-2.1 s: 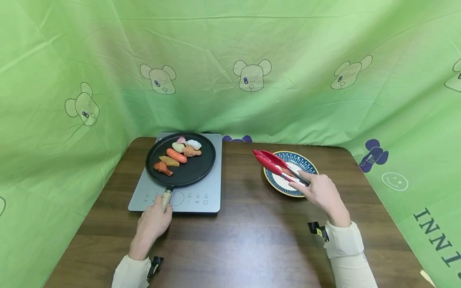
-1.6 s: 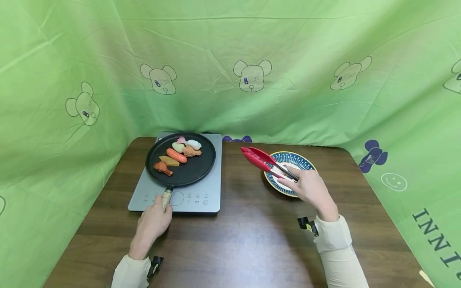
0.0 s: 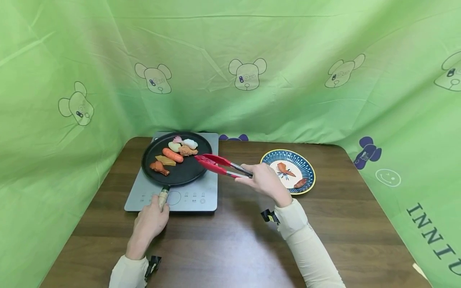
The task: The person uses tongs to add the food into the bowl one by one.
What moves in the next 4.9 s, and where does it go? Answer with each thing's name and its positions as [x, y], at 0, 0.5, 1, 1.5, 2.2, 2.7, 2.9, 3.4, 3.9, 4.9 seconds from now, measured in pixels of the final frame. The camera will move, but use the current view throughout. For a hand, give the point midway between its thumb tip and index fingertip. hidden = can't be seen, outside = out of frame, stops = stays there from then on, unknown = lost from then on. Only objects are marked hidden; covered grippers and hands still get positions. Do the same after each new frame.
red-tipped kitchen tongs: [223, 166] [215, 166] [207, 168] [203, 169] [196, 171] [195, 170] [197, 169] [215, 163] [241, 163] [281, 163]
dark red meat slice: [207, 161] [200, 162] [192, 164] [187, 166] [180, 169] stops
right hand: [242, 176] [234, 175] [225, 176] [218, 176] [212, 180] [212, 179] [213, 176] [232, 175] [258, 177] [296, 180]

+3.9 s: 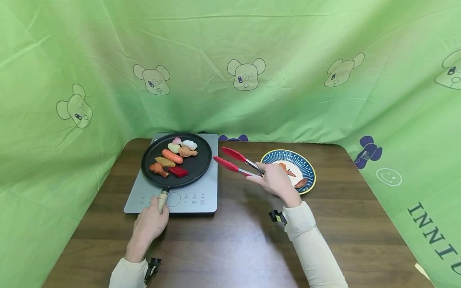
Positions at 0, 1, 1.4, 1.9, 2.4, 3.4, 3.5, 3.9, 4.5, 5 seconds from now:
red-tipped kitchen tongs: [241, 164] [281, 163] [290, 167] [293, 175] [295, 177] [297, 178] [297, 177] [298, 175] stops
right hand: [257, 178] [296, 180] [306, 182] [310, 185] [312, 191] [314, 191] [314, 191] [314, 189] [314, 187] [311, 186]

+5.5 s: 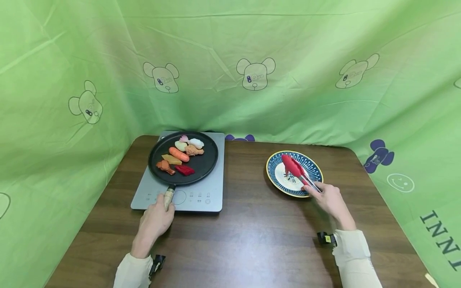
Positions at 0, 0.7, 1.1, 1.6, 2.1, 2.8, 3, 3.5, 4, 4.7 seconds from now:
red-tipped kitchen tongs: [301, 173] [288, 170] [279, 168] [259, 163] [242, 160] [222, 159] [218, 158] [211, 158] [206, 155] [204, 156]
orange toy shrimp: [287, 169] [272, 165] [263, 164] [243, 161] [227, 156] [207, 157] [203, 156] [196, 156] [190, 153] [188, 155]
right hand: [314, 190] [299, 182] [290, 181] [272, 180] [254, 174] [236, 172] [233, 172] [225, 170] [221, 167] [220, 168]

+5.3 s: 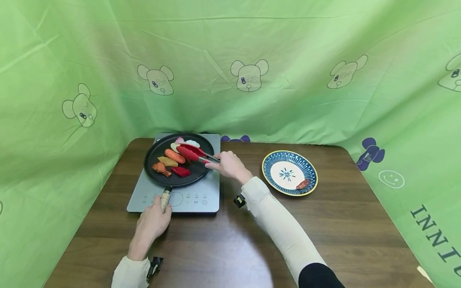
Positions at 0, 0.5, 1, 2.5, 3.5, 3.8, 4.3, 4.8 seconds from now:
red-tipped kitchen tongs: [198, 155] [198, 155] [199, 157] [270, 169] [307, 182] [316, 184] stops
orange toy shrimp: [182, 156] [181, 156] [172, 164] stops
right hand: [213, 166] [214, 167] [214, 164] [286, 182] [324, 192] [333, 191] [341, 192] [337, 194]

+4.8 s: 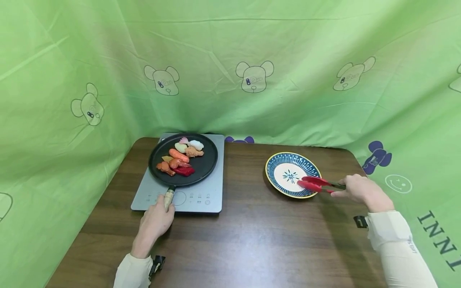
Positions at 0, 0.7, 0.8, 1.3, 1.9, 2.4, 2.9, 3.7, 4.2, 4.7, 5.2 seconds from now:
red-tipped kitchen tongs: [323, 186] [318, 180] [315, 178] [311, 176] [302, 172] [293, 170] [279, 167] [258, 164] [245, 163] [233, 165] [221, 168]
small brown chicken wing: [307, 184] [302, 175] [301, 173] [295, 168] [286, 164] [277, 160] [263, 158] [241, 156] [228, 155] [215, 158] [204, 163]
right hand: [342, 197] [333, 188] [331, 187] [328, 184] [319, 181] [310, 178] [294, 175] [273, 174] [261, 174] [248, 173] [235, 174]

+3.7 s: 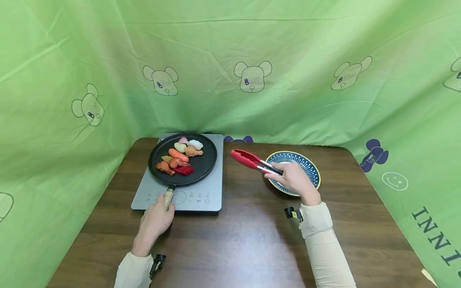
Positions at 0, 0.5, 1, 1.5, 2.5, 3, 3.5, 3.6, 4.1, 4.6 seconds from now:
red-tipped kitchen tongs: [257, 163] [244, 162] [232, 164] [220, 167] [211, 163] [207, 160] [203, 159] stops
small brown chicken wing: [240, 155] [227, 154] [215, 158] [203, 162] [196, 158] [194, 155] stops
right hand: [271, 173] [259, 172] [247, 172] [235, 173] [226, 168] [221, 166] [217, 165] stops

